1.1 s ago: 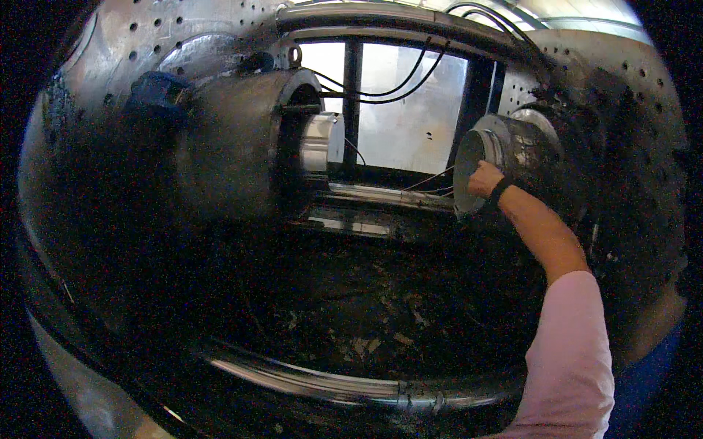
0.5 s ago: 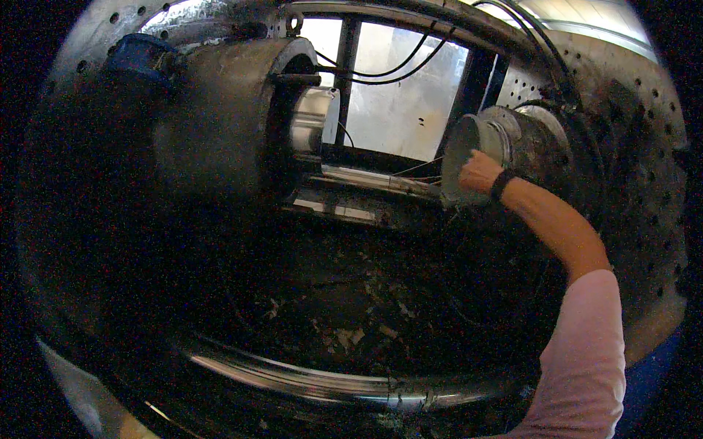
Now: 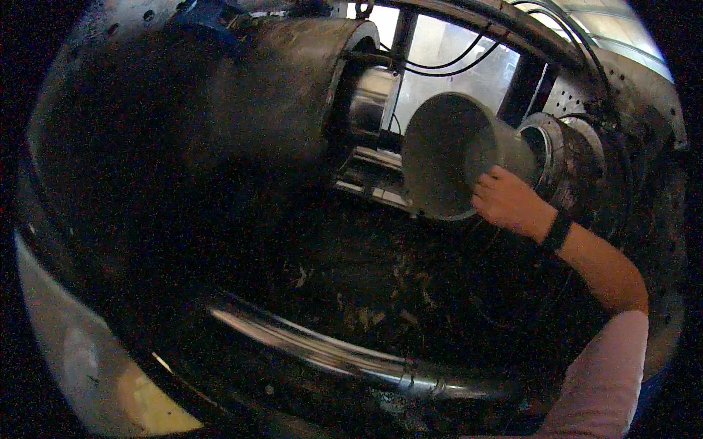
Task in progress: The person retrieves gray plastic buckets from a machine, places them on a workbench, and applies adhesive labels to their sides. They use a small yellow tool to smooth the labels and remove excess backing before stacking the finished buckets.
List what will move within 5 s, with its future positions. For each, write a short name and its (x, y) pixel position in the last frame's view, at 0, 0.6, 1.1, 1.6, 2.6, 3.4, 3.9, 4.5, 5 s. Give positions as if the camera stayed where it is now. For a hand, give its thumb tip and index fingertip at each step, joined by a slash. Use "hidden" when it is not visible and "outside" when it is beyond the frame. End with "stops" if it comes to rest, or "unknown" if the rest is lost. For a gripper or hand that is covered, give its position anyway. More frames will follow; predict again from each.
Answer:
gray plastic bucket: (467, 157) (352, 411) hidden hidden hidden hidden hidden hidden hidden
blue sliding machine door with black handle: (82, 351) (82, 374) hidden hidden hidden hidden hidden hidden hidden
left hand: (116, 381)/(119, 382) (122, 411)/(124, 408) unknown
right hand: (482, 209)/(480, 203) (430, 397)/(424, 392) unknown

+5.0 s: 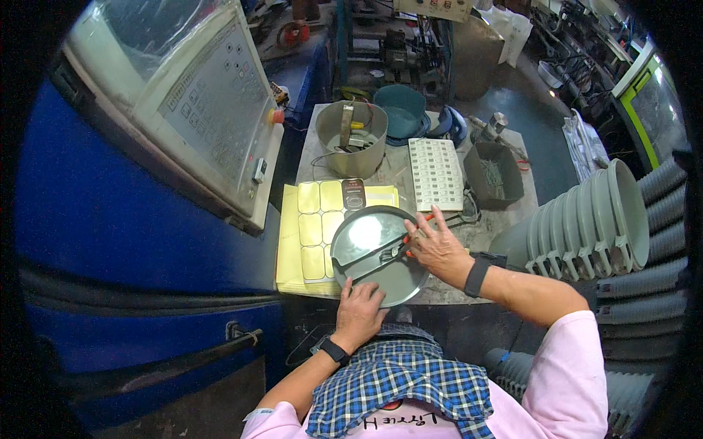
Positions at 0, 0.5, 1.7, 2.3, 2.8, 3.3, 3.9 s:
gray plastic bucket: (379, 257) (382, 255) (376, 259) (352, 269) (340, 274) (340, 265) (399, 280)
orange-handled cutting pliers: (409, 240) (394, 246) (409, 245) (439, 284) (435, 271) (435, 271) hidden
small yellow utility knife: (463, 262) (463, 262) (463, 262) (463, 262) (457, 259) (418, 250) (509, 255)
left hand: (385, 310)/(383, 295) (387, 316)/(384, 297) (353, 213)/(339, 217) (342, 246)/(335, 225) (342, 285)/(332, 264) (350, 295)/(346, 277) (317, 241)/(332, 238)
right hand: (415, 253)/(413, 239) (412, 252)/(408, 240) (426, 255)/(427, 251) (434, 299)/(437, 291) (452, 266)/(459, 265) (404, 256)/(409, 254) (493, 265)/(489, 252)

